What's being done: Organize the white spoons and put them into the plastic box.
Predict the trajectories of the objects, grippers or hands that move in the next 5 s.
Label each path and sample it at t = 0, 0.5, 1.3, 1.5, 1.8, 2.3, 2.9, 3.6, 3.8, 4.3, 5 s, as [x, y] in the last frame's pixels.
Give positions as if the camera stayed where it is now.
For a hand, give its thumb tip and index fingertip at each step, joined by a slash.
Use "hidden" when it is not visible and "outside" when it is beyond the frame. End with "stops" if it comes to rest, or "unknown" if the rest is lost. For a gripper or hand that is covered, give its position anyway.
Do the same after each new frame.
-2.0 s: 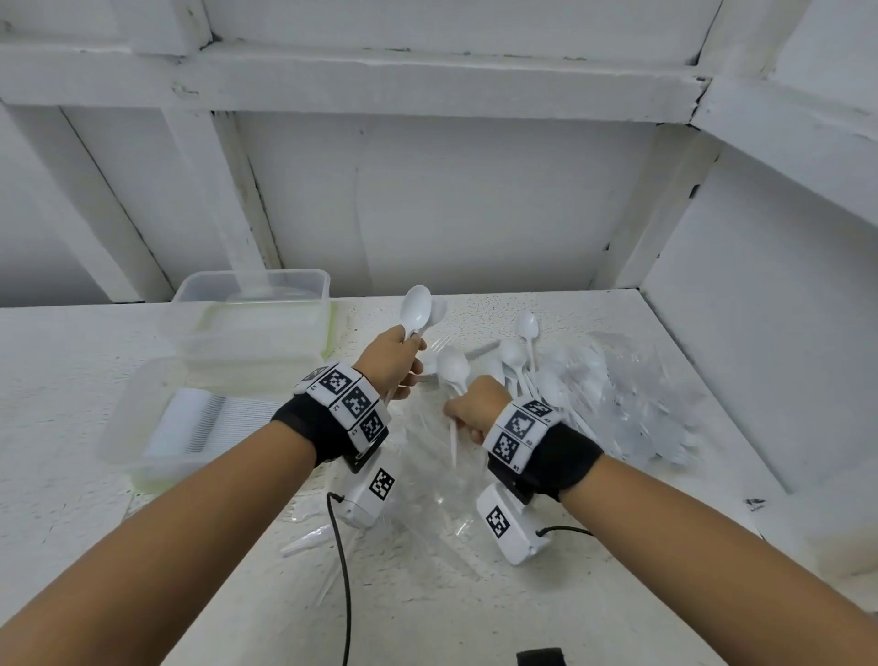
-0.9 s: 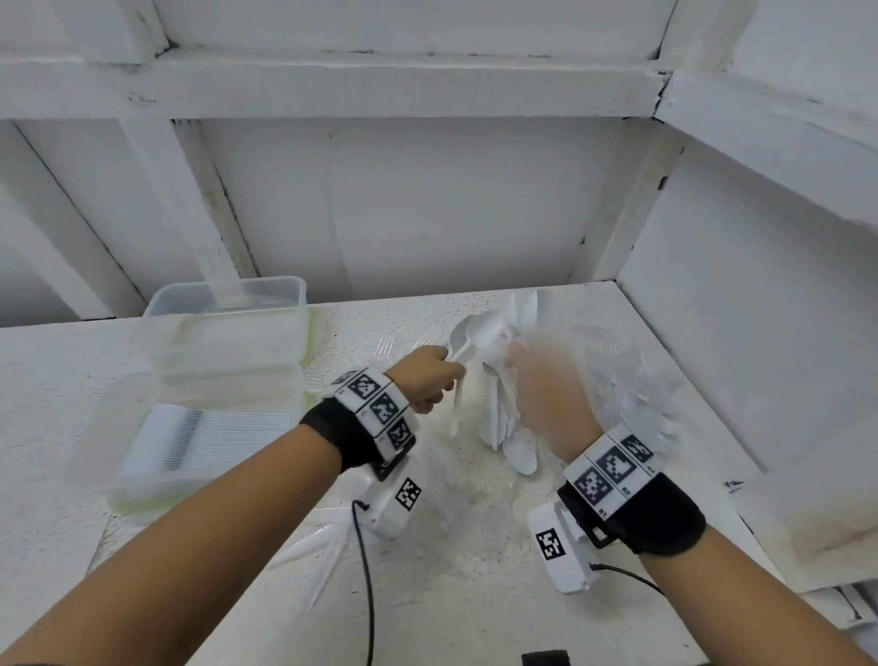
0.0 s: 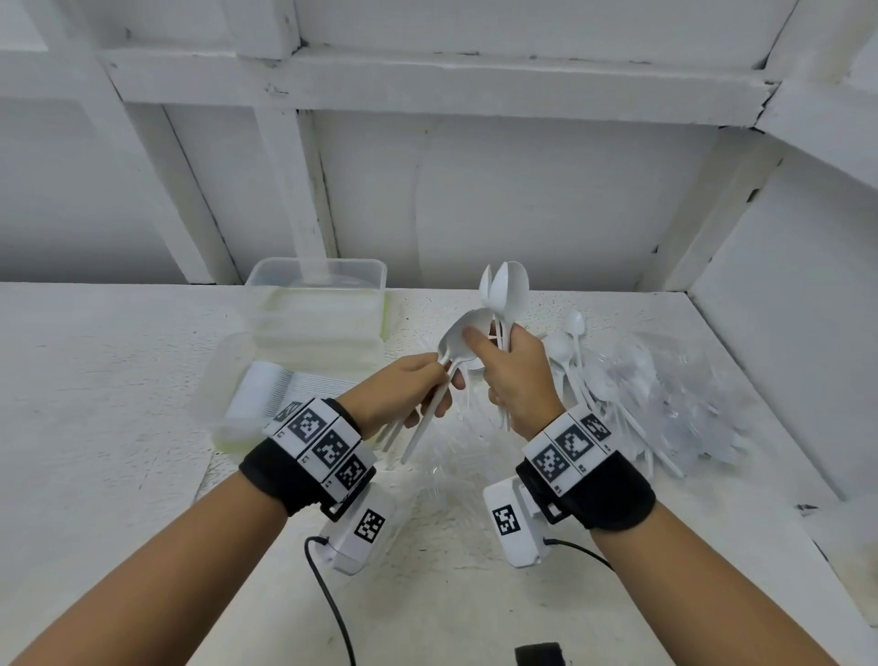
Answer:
bunch of white plastic spoons: [442, 368] [436, 371] [431, 373] [418, 375] [415, 374] [404, 377] [422, 373] [431, 366] [433, 364] [390, 370] [314, 328]
small bunch of white plastic spoons: [503, 313] [482, 314] [470, 317] [475, 323] [452, 354] [466, 353] hidden hidden hidden hidden hidden
left hand: [443, 369]/[461, 388] [435, 347]/[467, 386] [435, 358]/[455, 357] [414, 363]/[425, 353] [422, 320]/[442, 348] [406, 318]/[411, 338] [422, 337]/[428, 335] [410, 318]/[436, 330] [421, 310]/[436, 322] [358, 292]/[366, 313] [275, 283]/[294, 303]
right hand: [469, 325]/[478, 339] [451, 337]/[454, 340] [444, 334]/[449, 345] [460, 338]/[465, 336] [435, 370]/[444, 388] [462, 361]/[457, 387] [455, 375]/[451, 375] [426, 390]/[425, 371] [425, 374]/[423, 398] [380, 360]/[387, 388] [347, 337]/[338, 323]

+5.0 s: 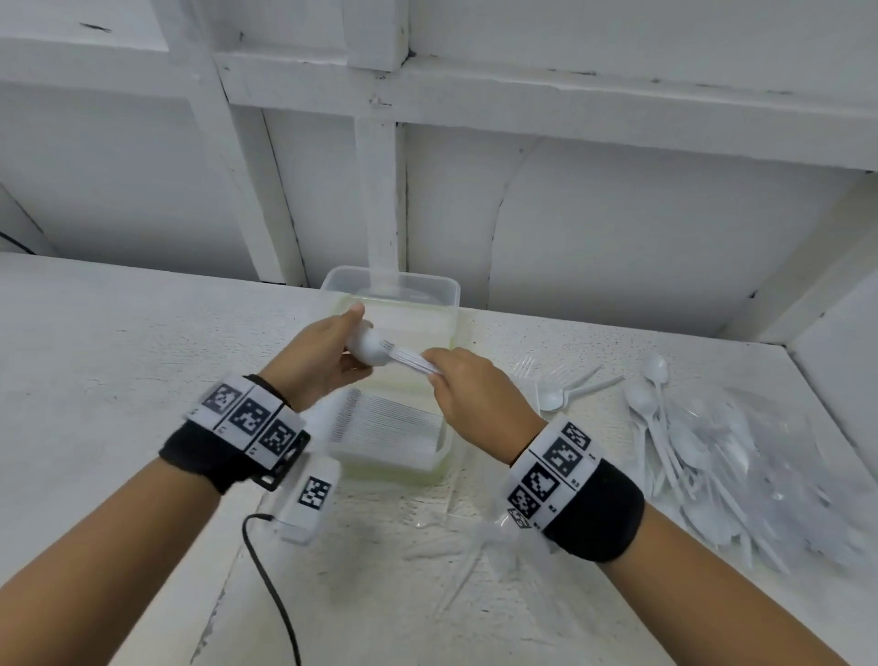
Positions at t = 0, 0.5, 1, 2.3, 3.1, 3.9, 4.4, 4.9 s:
bunch of white plastic spoons: [394, 354] [373, 365] [369, 379] [363, 384] stops
left hand: [361, 304]/[376, 325] [328, 375]/[343, 372] [333, 377]/[342, 384] [296, 368]/[299, 349] [297, 368]/[300, 350] [330, 380]/[340, 372] [334, 392]/[345, 387] [334, 393]/[351, 385]
right hand: [428, 369]/[418, 351] [448, 409]/[427, 389] [422, 376]/[406, 375] [410, 380]/[400, 383] [395, 390]/[386, 387] [394, 390]/[402, 400] [379, 387]/[380, 384] [380, 397]/[386, 394]

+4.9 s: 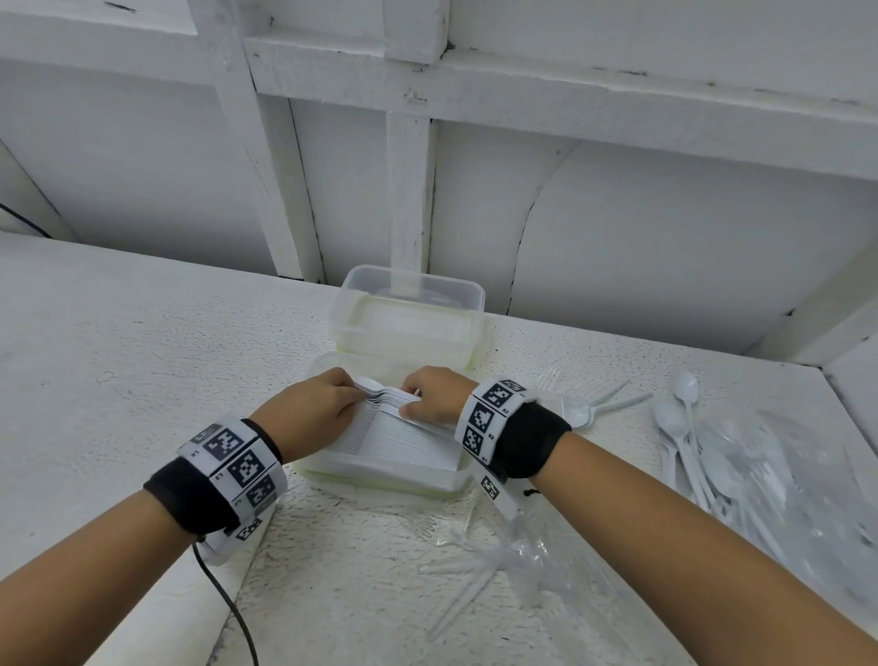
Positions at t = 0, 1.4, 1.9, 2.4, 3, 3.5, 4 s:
left hand: [354, 400]/[371, 392] [339, 391]/[348, 380] [314, 371]/[315, 353] [310, 370]/[311, 350] [582, 381]/[582, 375] [575, 415]/[571, 405] [584, 375]/[570, 379]
right hand: [401, 406]/[406, 402] [403, 405]/[401, 396] [409, 398]/[413, 405] [413, 392]/[410, 388] [616, 399]/[605, 394] [672, 428]/[657, 424] [611, 416]/[597, 408]

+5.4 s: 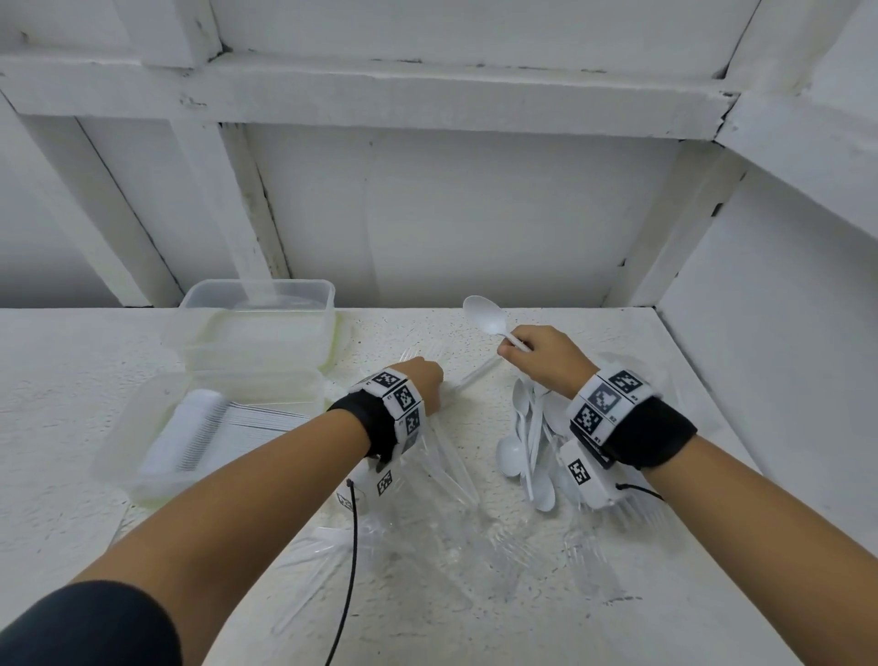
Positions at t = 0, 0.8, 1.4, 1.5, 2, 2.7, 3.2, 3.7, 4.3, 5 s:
bunch of white plastic spoons: [502, 330] [460, 375] [553, 344] [558, 353] [534, 379] [446, 364] [451, 370] [619, 436] [607, 463] [462, 404]
small bunch of white plastic spoons: hidden [437, 396] [507, 460] [509, 462] [474, 387] [372, 361] [403, 377] [480, 389] [506, 395] [362, 425]
left hand: [432, 394]/[425, 398] [427, 403]/[414, 414] [508, 464]/[496, 450] [509, 460]/[499, 448] [488, 379]/[475, 383] [405, 319]/[409, 332] [428, 378]/[446, 393] [488, 413]/[482, 415] [518, 425]/[509, 434] [380, 424]/[387, 430]
right hand: [503, 344]/[516, 360] [475, 373]/[480, 376] [558, 353]/[541, 361] [560, 368]/[544, 368] [531, 395]/[551, 412] [437, 378]/[435, 392] [427, 381]/[421, 407] [594, 432]/[580, 441] [584, 465]/[572, 480] [443, 418]/[444, 432]

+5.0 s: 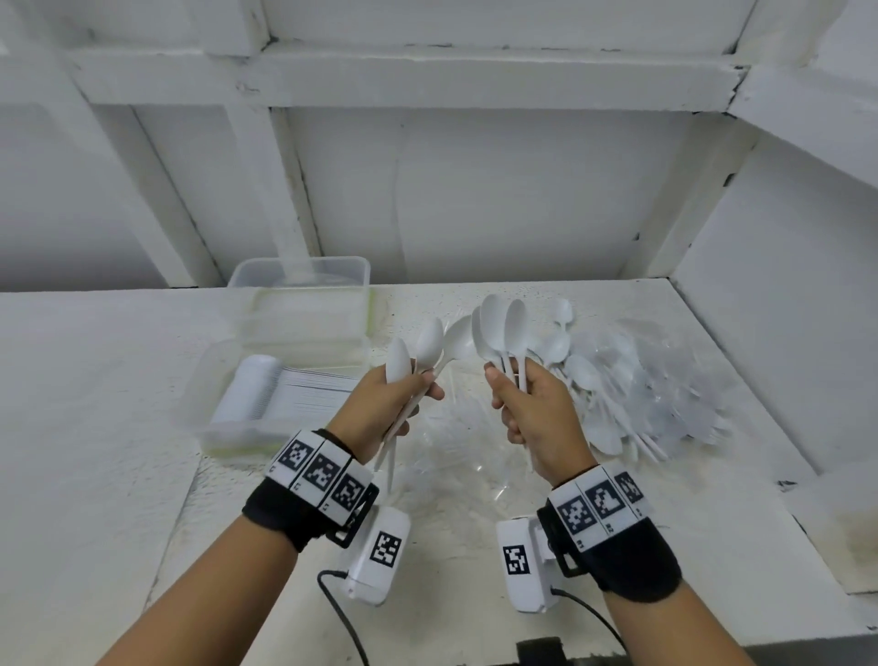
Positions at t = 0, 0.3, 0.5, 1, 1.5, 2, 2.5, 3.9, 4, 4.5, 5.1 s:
bunch of white plastic spoons: [506, 352] [501, 346] [500, 337] [470, 331] [475, 336] [529, 319] [463, 332] [415, 392] [407, 391] [405, 394] [383, 405]
small bunch of white plastic spoons: [416, 373] [400, 390] [387, 393] [414, 388] [426, 392] [355, 358] [421, 404] hidden hidden hidden hidden
left hand: [432, 372]/[438, 378] [418, 396]/[424, 411] [409, 392]/[421, 400] [421, 383]/[434, 387] [426, 398]/[440, 386] [374, 321]/[394, 355] [425, 360]/[452, 361] [413, 344]/[419, 343] [400, 338]/[402, 337] [383, 315]/[413, 344] [344, 322]/[400, 340]
right hand: [490, 364]/[490, 377] [466, 356]/[472, 364] [471, 364]/[490, 379] [447, 352]/[453, 368] [451, 374]/[468, 396] [501, 341]/[505, 364] [443, 358]/[445, 370] [423, 387]/[421, 423] [431, 386]/[424, 418] [420, 383]/[404, 367] [390, 354]/[400, 325]

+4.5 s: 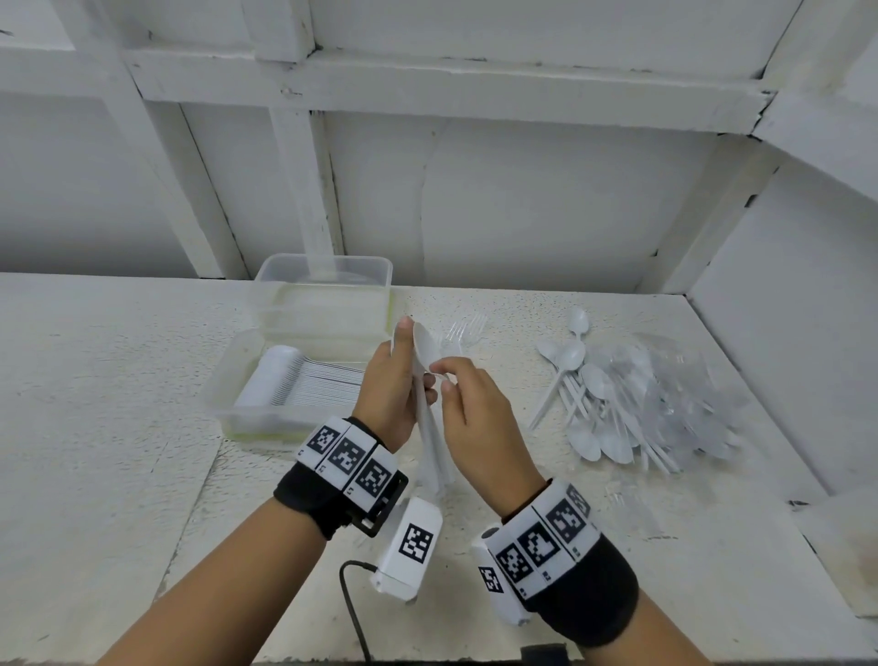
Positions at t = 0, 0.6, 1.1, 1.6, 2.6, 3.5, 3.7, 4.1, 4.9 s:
bunch of white plastic spoons: [427, 387] [405, 396] [412, 388] [400, 361] [294, 367] [305, 402] [308, 400] [327, 395] [327, 395]
left hand: [409, 311]/[435, 341] [372, 316]/[422, 337] [386, 315]/[430, 356] [389, 371]/[388, 400] [311, 379]/[304, 367] [225, 344]/[235, 339] [225, 337]/[230, 341] [261, 312]/[267, 318] [561, 364]/[559, 377]
right hand: [441, 378]/[426, 362] [416, 347]/[425, 322] [424, 325]/[433, 335] [413, 321]/[416, 324] [317, 364]/[309, 353] [314, 394]/[317, 397] [312, 381]/[329, 390] [338, 349]/[346, 364] [608, 344]/[592, 356]

